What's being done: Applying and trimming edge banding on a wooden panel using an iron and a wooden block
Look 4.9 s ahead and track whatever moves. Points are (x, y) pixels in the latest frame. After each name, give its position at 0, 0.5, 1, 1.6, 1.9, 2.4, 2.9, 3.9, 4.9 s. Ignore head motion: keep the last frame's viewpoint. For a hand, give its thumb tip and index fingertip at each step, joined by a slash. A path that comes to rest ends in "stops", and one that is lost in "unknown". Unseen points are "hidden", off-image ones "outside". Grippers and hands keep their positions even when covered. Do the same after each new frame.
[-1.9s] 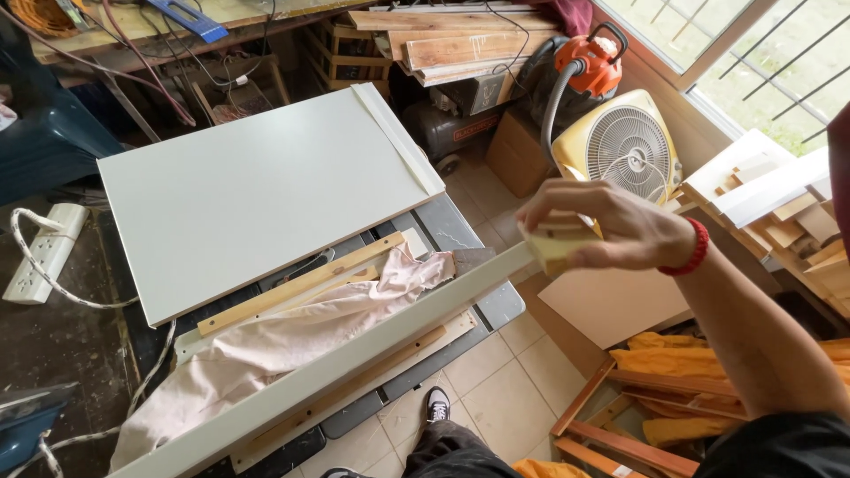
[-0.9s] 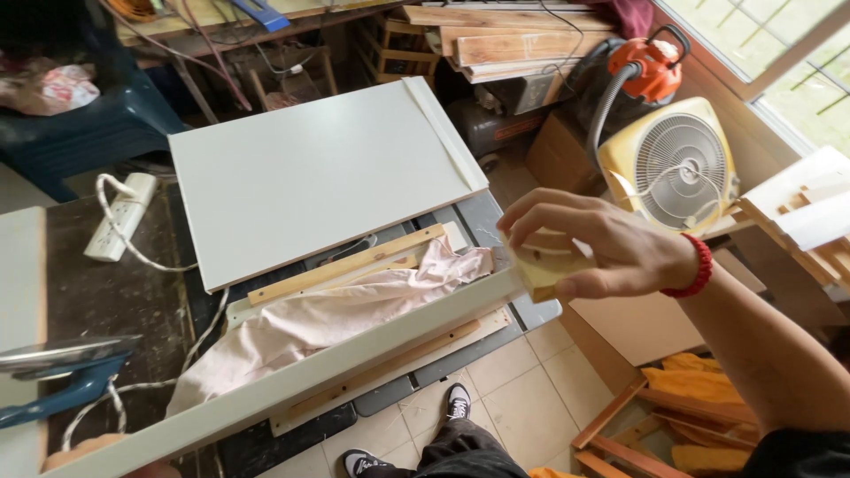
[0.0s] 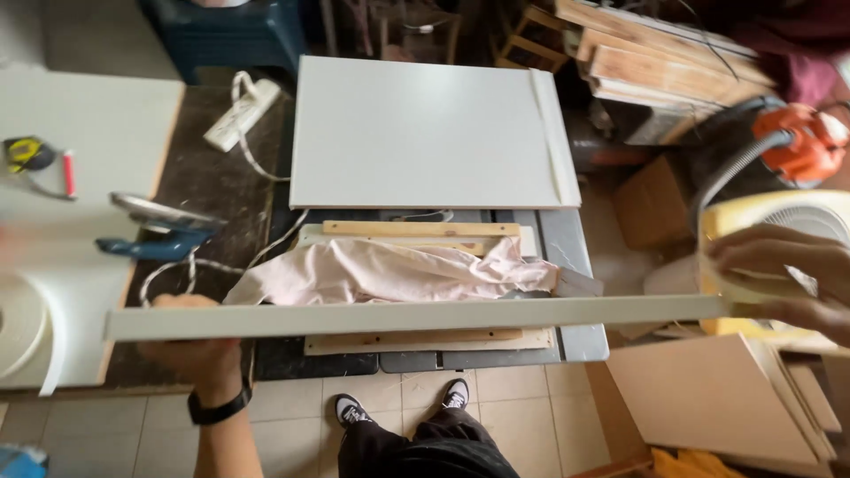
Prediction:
small wooden block: (746, 289) (554, 302) (404, 320) (336, 332) (454, 319) (68, 360) (203, 328) (299, 317) (437, 323)
white edge-banded panel: (425, 319) (423, 311) (445, 317) (434, 320) (452, 324) (461, 312) (474, 312) (441, 304) (454, 314)
left hand: (219, 312)/(201, 324) (246, 324)/(220, 315) (251, 344)/(224, 321) (253, 352)/(220, 326) (249, 352)/(212, 326) (269, 339)/(227, 292) (268, 338)/(226, 297) (266, 338)/(231, 292) (257, 342)/(237, 304)
right hand: (741, 298)/(708, 266) (576, 340)/(527, 277) (433, 344)/(410, 295) (362, 354)/(358, 307) (471, 337)/(452, 306) (157, 362)/(161, 309) (242, 339)/(249, 304) (342, 336)/(322, 278) (488, 373)/(444, 278)

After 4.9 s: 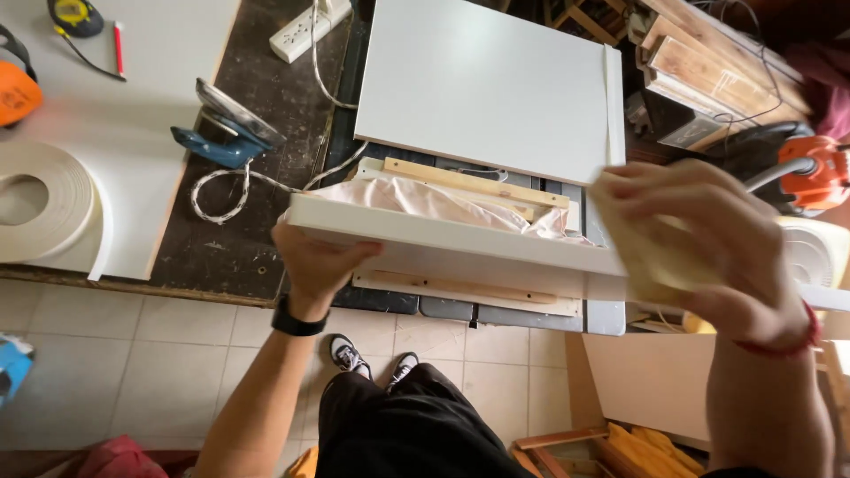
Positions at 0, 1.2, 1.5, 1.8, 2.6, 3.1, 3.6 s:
small wooden block: (651, 250) (623, 348) (475, 372) (238, 330) (125, 200) (132, 206) (174, 230)
left hand: (377, 251)/(353, 212) (342, 265)/(284, 241) (375, 350)/(384, 325) (258, 317)/(281, 320) (132, 219)/(114, 194) (165, 231)/(150, 208) (366, 341)/(364, 323)
right hand: (689, 302)/(633, 214) (635, 363)/(631, 342) (500, 394)/(469, 336) (237, 377)/(237, 311) (264, 365)/(283, 317) (353, 397)/(368, 355) (506, 445)/(516, 407)

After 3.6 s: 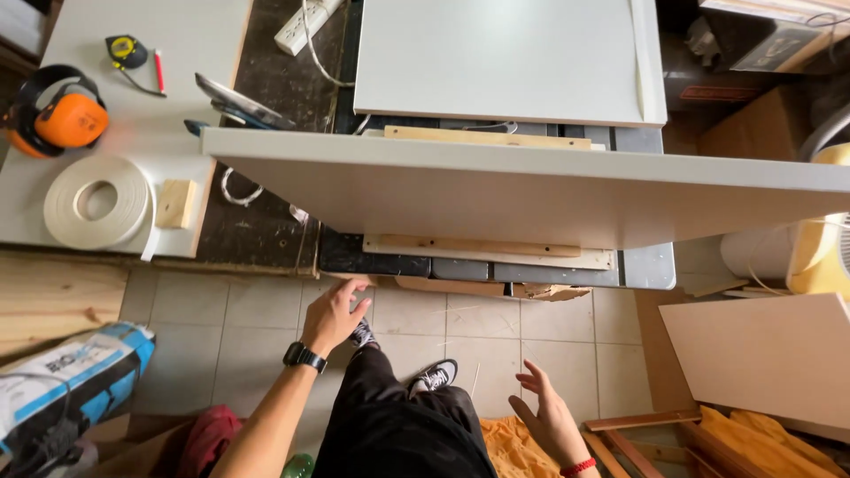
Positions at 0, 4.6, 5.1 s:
left hand: (365, 300)/(363, 284) (364, 114)/(362, 116) (356, 105)/(359, 115)

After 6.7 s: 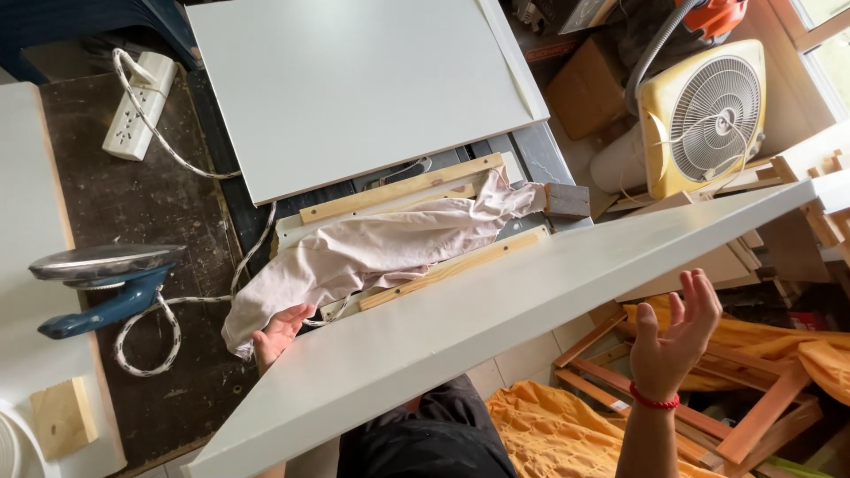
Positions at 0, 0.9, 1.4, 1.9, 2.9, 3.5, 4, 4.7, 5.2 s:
white edge-banded panel: (491, 319) (489, 308) (498, 305) (486, 330) (480, 299) (548, 298) (627, 306) (732, 307) (761, 232)
left hand: (253, 335)/(302, 311) (281, 371)/(262, 346) (296, 356)/(283, 331) (278, 377)/(293, 356) (294, 329)/(300, 341) (341, 297)/(346, 320) (399, 270)/(412, 286) (642, 247)/(622, 283) (697, 136)/(667, 172)
right hand: (651, 304)/(693, 279) (732, 229)/(705, 205) (665, 269)/(635, 242) (682, 320)/(683, 306) (698, 227)/(703, 227) (734, 307)/(734, 312) unknown

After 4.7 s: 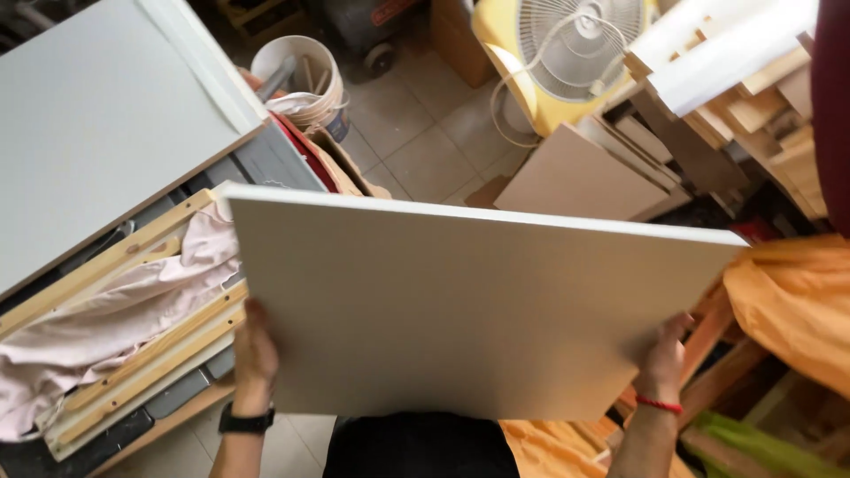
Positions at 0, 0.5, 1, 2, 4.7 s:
white edge-banded panel: (465, 312) (509, 184) (503, 74) outside outside
left hand: (247, 301)/(265, 340) (311, 132)/(315, 180) (309, 76)/(325, 127) (265, 19)/(285, 71) (253, 74)/(293, 92)
right hand: (692, 319)/(661, 345) (745, 222)/(713, 241) (689, 24)/(664, 69) outside outside

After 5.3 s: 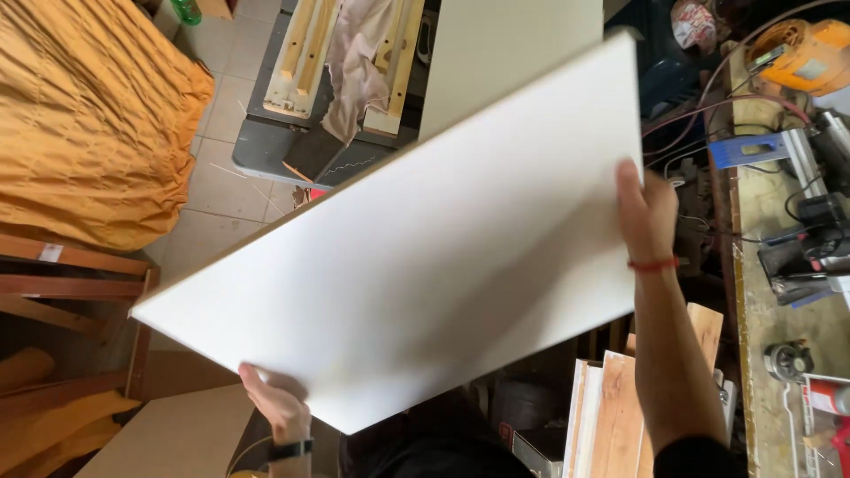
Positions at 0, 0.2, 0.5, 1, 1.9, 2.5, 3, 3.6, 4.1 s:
white edge-banded panel: (432, 252) (379, 269) (367, 360) (416, 382) (412, 377) (404, 379) (412, 371) (412, 360) (422, 349)
left hand: (235, 367)/(247, 370) (225, 420)/(249, 411) outside outside outside outside unknown
right hand: (622, 165)/(627, 206) (509, 121)/(538, 154) (443, 211)/(468, 222) (460, 227)/(474, 232) (456, 225)/(454, 210) (453, 224)/(452, 198) (453, 227)/(458, 200) (452, 214)/(455, 185) (451, 203)/(454, 179)

